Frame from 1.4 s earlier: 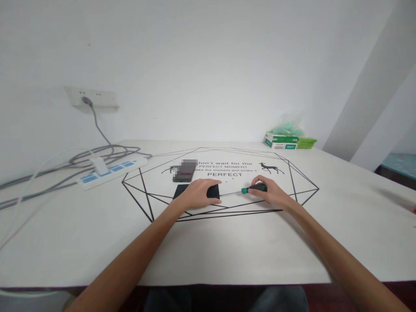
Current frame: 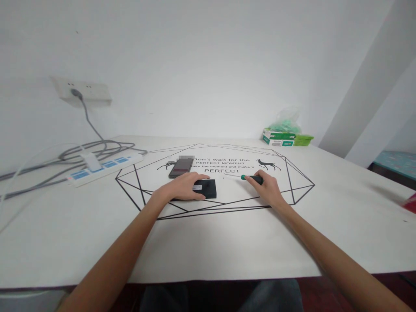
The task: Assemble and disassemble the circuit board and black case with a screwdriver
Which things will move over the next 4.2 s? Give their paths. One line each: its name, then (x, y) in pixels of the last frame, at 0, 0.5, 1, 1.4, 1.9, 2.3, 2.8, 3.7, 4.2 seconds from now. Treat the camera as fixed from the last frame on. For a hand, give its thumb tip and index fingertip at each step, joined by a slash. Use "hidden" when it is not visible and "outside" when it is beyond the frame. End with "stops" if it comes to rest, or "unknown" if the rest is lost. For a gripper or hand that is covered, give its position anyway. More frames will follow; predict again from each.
black network switch case: (196, 189) (202, 188) (211, 195) stops
green and black screwdriver: (248, 178) (247, 177) (250, 175) (252, 173) (255, 171) (250, 176) (247, 179) stops
left hand: (204, 198)/(209, 178) (213, 194)/(210, 180) (204, 181)/(211, 175) (197, 197)/(221, 186) (205, 201)/(204, 183) (218, 184)/(218, 177) (220, 182)/(220, 184) stops
right hand: (247, 177)/(256, 183) (246, 176)/(255, 182) (249, 173)/(257, 180) (251, 171)/(259, 179) (255, 169)/(262, 177) (250, 172)/(257, 181) (246, 175)/(253, 184) stops

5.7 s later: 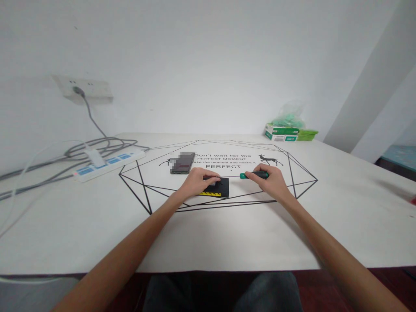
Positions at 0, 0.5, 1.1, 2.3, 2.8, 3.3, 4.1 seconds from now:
black network switch case: (211, 187) (211, 188) (211, 187) (208, 187) (206, 178) (206, 178) (207, 183)
green and black screwdriver: (247, 176) (247, 176) (247, 175) (253, 170) (260, 167) (257, 169) (257, 173)
left hand: (218, 179)/(221, 179) (218, 179)/(220, 178) (218, 180)/(220, 178) (223, 198)/(224, 174) (218, 185)/(218, 162) (217, 187)/(219, 166) (221, 196)/(222, 174)
right hand: (246, 173)/(256, 180) (246, 172)/(255, 180) (247, 172)/(256, 179) (251, 170)/(254, 173) (259, 167)/(262, 169) (256, 170)/(260, 172) (255, 175)/(260, 175)

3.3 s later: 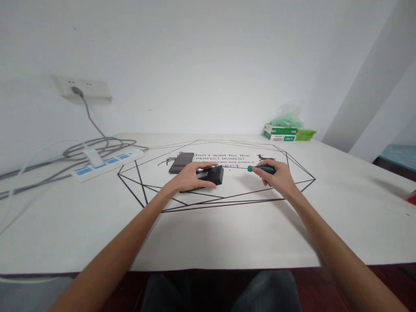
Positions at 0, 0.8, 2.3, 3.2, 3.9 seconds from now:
green and black screwdriver: (255, 169) (254, 172) (252, 177) stops
left hand: (215, 187)/(217, 165) (218, 195)/(220, 173) (225, 197)/(228, 176) stops
right hand: (253, 169)/(257, 171) (252, 175)/(258, 174) (252, 174)/(262, 182) (252, 177)/(261, 182) (251, 179)/(259, 180)

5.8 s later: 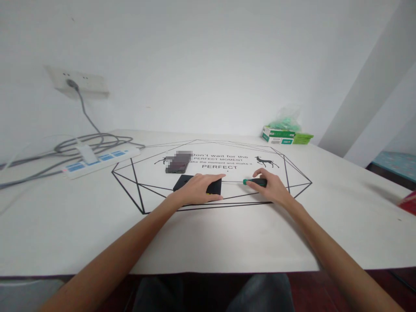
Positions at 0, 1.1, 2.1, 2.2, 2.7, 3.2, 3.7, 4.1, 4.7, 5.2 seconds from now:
left hand: (222, 198)/(225, 175) (222, 197)/(226, 175) (224, 187)/(222, 173) (220, 178)/(218, 174) (217, 177)/(215, 178) stops
right hand: (248, 181)/(254, 180) (247, 182)/(254, 188) (249, 176)/(248, 176) (248, 175)/(247, 176) (243, 179)/(243, 181) stops

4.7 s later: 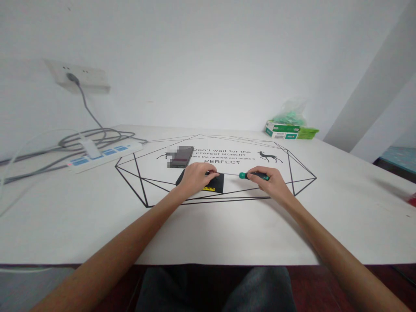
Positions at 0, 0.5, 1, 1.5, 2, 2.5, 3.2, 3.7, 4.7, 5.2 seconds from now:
black network switch case: (202, 182) (203, 182) (203, 182) (204, 181) (204, 175) (203, 173) (201, 179) stops
green and black screwdriver: (247, 176) (247, 176) (247, 175) (251, 173) (259, 174) (256, 176) (255, 182) stops
left hand: (217, 174)/(216, 174) (219, 173)/(216, 174) (219, 173)/(217, 174) (219, 188)/(221, 164) (216, 185)/(220, 159) (216, 182)/(219, 157) (218, 190)/(220, 167) (220, 190)/(220, 171) stops
right hand: (248, 175)/(247, 178) (248, 175)/(247, 177) (248, 175)/(247, 177) (252, 172)/(251, 175) (261, 171)/(260, 176) (259, 174)/(258, 178) (255, 181)/(260, 183) (254, 185)/(258, 186) (255, 180)/(265, 191) (253, 188)/(261, 183)

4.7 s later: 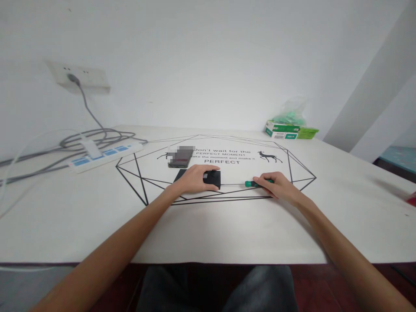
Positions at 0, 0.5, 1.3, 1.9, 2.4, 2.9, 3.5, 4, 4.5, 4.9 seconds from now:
right hand: (254, 179)/(264, 191) (253, 187)/(260, 182) (253, 184)/(261, 188) (251, 183)/(262, 191) (253, 183)/(258, 188) (253, 183)/(257, 185) (252, 183)/(255, 183) (251, 187)/(256, 182) (251, 187)/(258, 186) (251, 186)/(254, 181)

